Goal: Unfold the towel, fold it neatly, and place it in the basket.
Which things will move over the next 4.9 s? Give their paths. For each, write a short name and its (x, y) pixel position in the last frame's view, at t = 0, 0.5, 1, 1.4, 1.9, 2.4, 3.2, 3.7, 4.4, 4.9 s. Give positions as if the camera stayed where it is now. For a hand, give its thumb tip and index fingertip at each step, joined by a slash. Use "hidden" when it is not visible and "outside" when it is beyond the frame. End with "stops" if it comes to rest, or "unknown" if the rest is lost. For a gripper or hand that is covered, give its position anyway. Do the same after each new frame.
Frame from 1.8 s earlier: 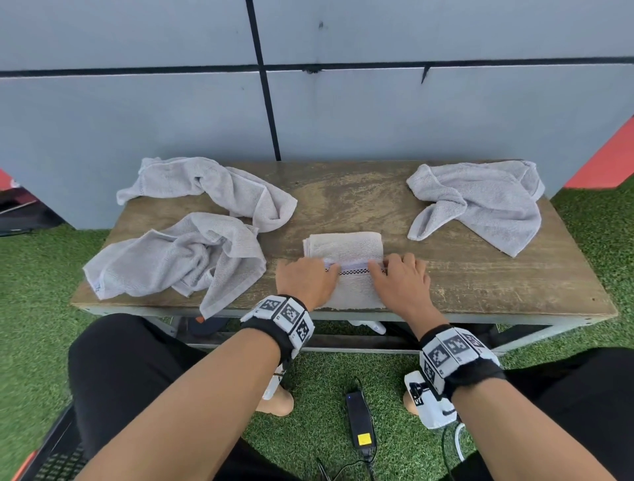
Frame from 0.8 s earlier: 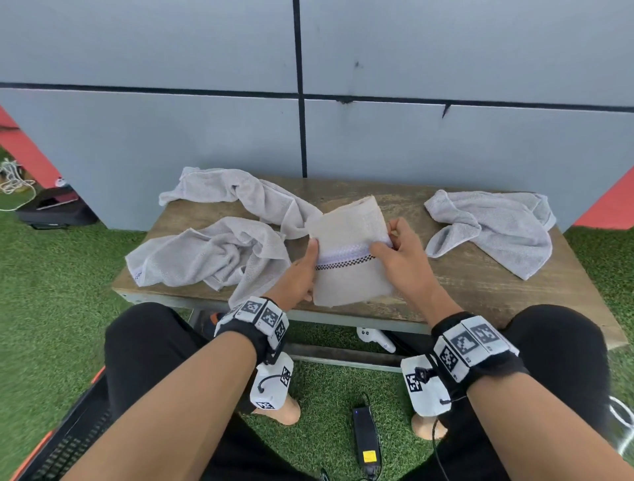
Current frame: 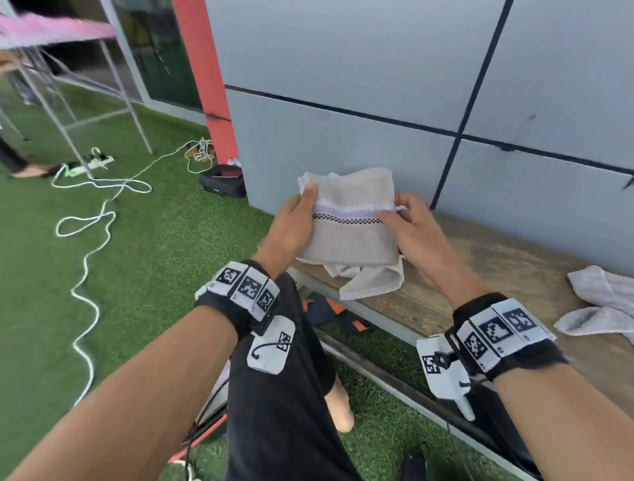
folded grey towel with checkered stripe: (349, 216) (223, 218) (224, 291) (236, 329) (241, 339) (242, 341) (248, 340) (247, 336) hidden hidden
grey towel with checkered stripe: (365, 278) (365, 278) (365, 278) (365, 278) (365, 278) (365, 278) (365, 278) (365, 278) (365, 278) (347, 243)
left hand: (316, 182)/(333, 199) (180, 209)/(198, 220) (203, 299)/(201, 311) (224, 339)/(217, 348) (242, 352)/(222, 356) (238, 358)/(239, 353) (253, 365)/(248, 366) (250, 384)/(244, 391) (218, 291)/(215, 300) (328, 233)/(326, 236)
right hand: (385, 208)/(388, 205) (254, 209)/(245, 192) (243, 279)/(237, 274) (254, 324)/(247, 323) (255, 343)/(257, 340) (257, 347)/(260, 335) (264, 364)/(270, 365) (251, 349)/(254, 353) (284, 294)/(278, 295) (388, 267)/(398, 250)

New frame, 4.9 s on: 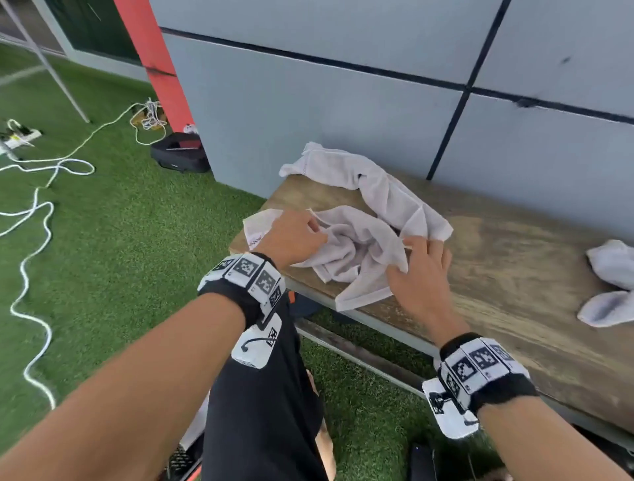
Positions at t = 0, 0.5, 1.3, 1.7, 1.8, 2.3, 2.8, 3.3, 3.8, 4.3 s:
grey towel with checkered stripe: (345, 248) (351, 251) (494, 292) (523, 293) (518, 298) (518, 308) (521, 306) (520, 313) (567, 295) (571, 297)
left hand: (318, 232)/(316, 235) (321, 249)/(307, 246) (535, 288)/(515, 253) (565, 258)/(544, 276) (579, 245)/(559, 265) (598, 301)/(597, 271) (615, 303)/(602, 307) outside (555, 299)/(511, 296) (591, 318)/(586, 333)
right hand: (395, 269)/(405, 245) (425, 258)/(417, 251) (570, 255)/(571, 278) (633, 271)/outside (610, 294)/(609, 276) (623, 301)/(628, 295) outside outside outside outside

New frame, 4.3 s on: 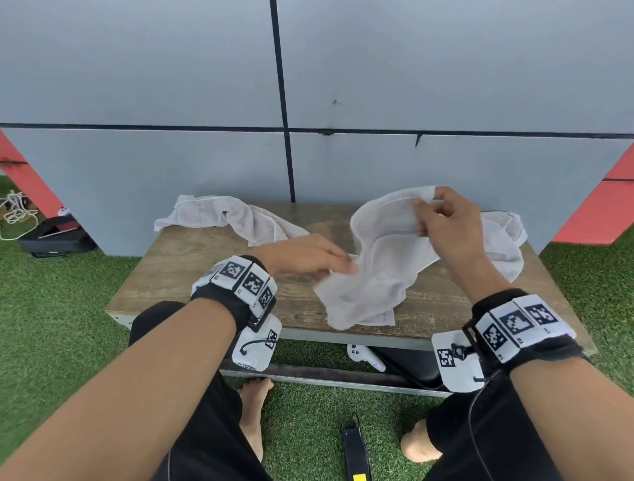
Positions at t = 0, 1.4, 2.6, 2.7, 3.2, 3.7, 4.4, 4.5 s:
grey towel with checkered stripe: (384, 258) (375, 280) (371, 281) (368, 287) (369, 248) (355, 147) (341, 142) (341, 138)
left hand: (352, 263)/(351, 274) (367, 247)/(374, 225) (318, 251)/(310, 255) (337, 276)/(328, 278) (350, 249)/(338, 254) (306, 119)/(305, 124) (296, 102)/(291, 108) (290, 99)/(285, 107)
right hand: (419, 200)/(421, 203) (374, 238)/(364, 234) (419, 251)/(419, 260) (392, 273)/(387, 277) (388, 252)/(395, 259) (420, 108)/(422, 119) (400, 98)/(393, 100) (404, 93)/(395, 93)

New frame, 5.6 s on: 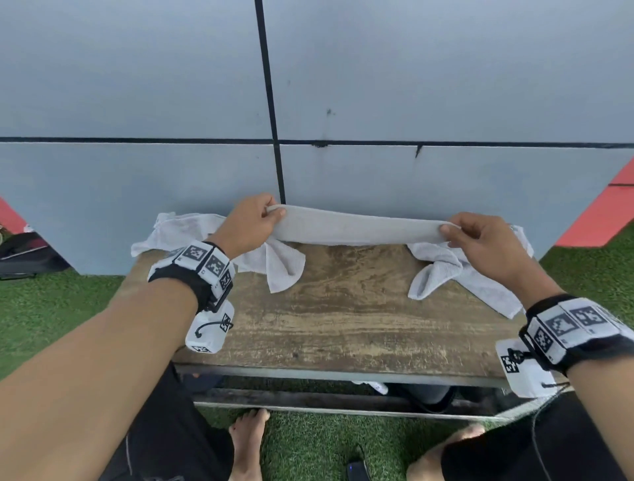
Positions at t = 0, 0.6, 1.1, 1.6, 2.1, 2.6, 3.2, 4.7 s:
grey towel with checkered stripe: (357, 228) (355, 294) (356, 301) (363, 330) (358, 298) (353, 292) (352, 299) (354, 305)
left hand: (282, 207)/(272, 217) (286, 298)/(279, 307) (281, 285)/(273, 309) (284, 326)/(275, 346) (294, 227)/(290, 242) (296, 222)/(293, 229) (301, 238)/(298, 236) (277, 270)/(274, 267)
right hand: (442, 224)/(442, 237) (454, 313)/(453, 324) (456, 316)/(466, 327) (455, 343)/(448, 356) (431, 235)/(434, 251) (405, 228)/(409, 236) (400, 238)/(397, 238) (432, 266)/(446, 272)

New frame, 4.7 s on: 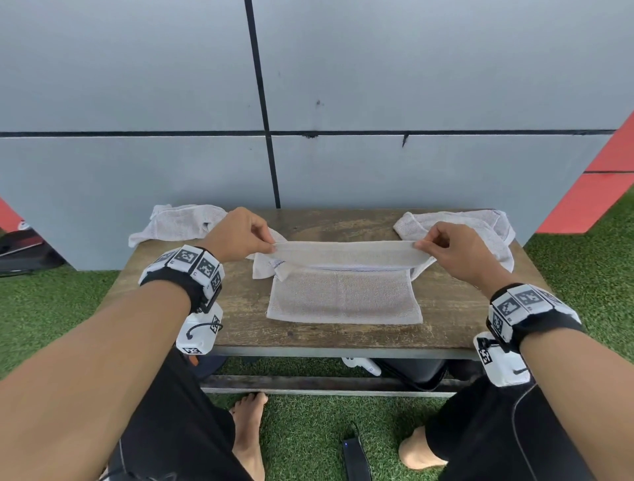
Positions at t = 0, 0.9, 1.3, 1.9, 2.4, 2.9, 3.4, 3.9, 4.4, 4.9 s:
grey towel with checkered stripe: (345, 282) (344, 267) (349, 189) (351, 296) (351, 297) (352, 313) (348, 308) (349, 309) (348, 258) (342, 315)
left hand: (272, 251)/(269, 249) (270, 221)/(272, 213) (264, 134)/(264, 130) (279, 295)/(276, 293) (283, 292)/(286, 302) (284, 285)/(280, 294) (282, 281)/(277, 285) (284, 286)/(277, 286) (273, 251)/(266, 250) (276, 335)/(262, 329)
right hand: (416, 244)/(429, 249) (422, 220)/(422, 217) (444, 131)/(448, 130) (435, 310)/(435, 309) (424, 300)/(426, 308) (418, 285)/(424, 291) (404, 275)/(406, 276) (402, 279)/(404, 278) (429, 238)/(428, 232) (421, 326)/(420, 320)

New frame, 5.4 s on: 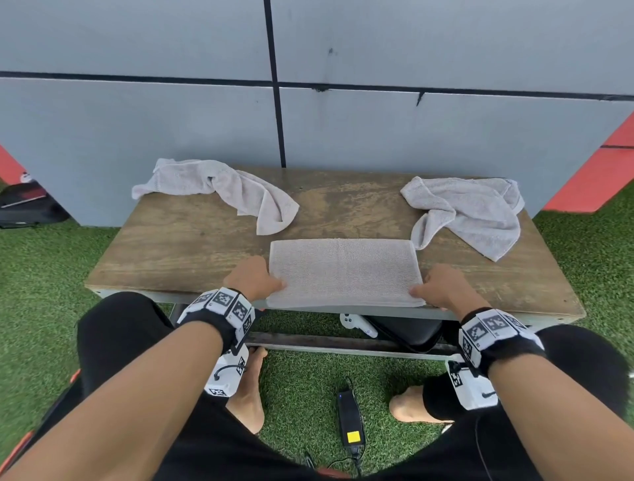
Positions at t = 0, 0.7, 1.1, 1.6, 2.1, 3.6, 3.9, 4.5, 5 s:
grey towel with checkered stripe: (345, 273) (344, 270) (344, 270) (342, 271) (343, 271) (332, 261) (339, 262) (341, 263) (344, 249)
left hand: (283, 283)/(262, 285) (281, 280)/(265, 282) (274, 286)/(268, 282) (335, 261)/(333, 246) (334, 263)/(328, 240) (296, 255)/(283, 266) (305, 275)/(290, 286) (296, 305)/(321, 266) (319, 260)/(314, 278)
right hand: (412, 292)/(429, 294) (413, 290)/(425, 297) (412, 299)/(428, 301) (341, 265)/(341, 242) (344, 266)/(354, 240) (354, 251)/(361, 245) (357, 257)/(355, 242) (383, 309)/(353, 272) (369, 271)/(364, 277)

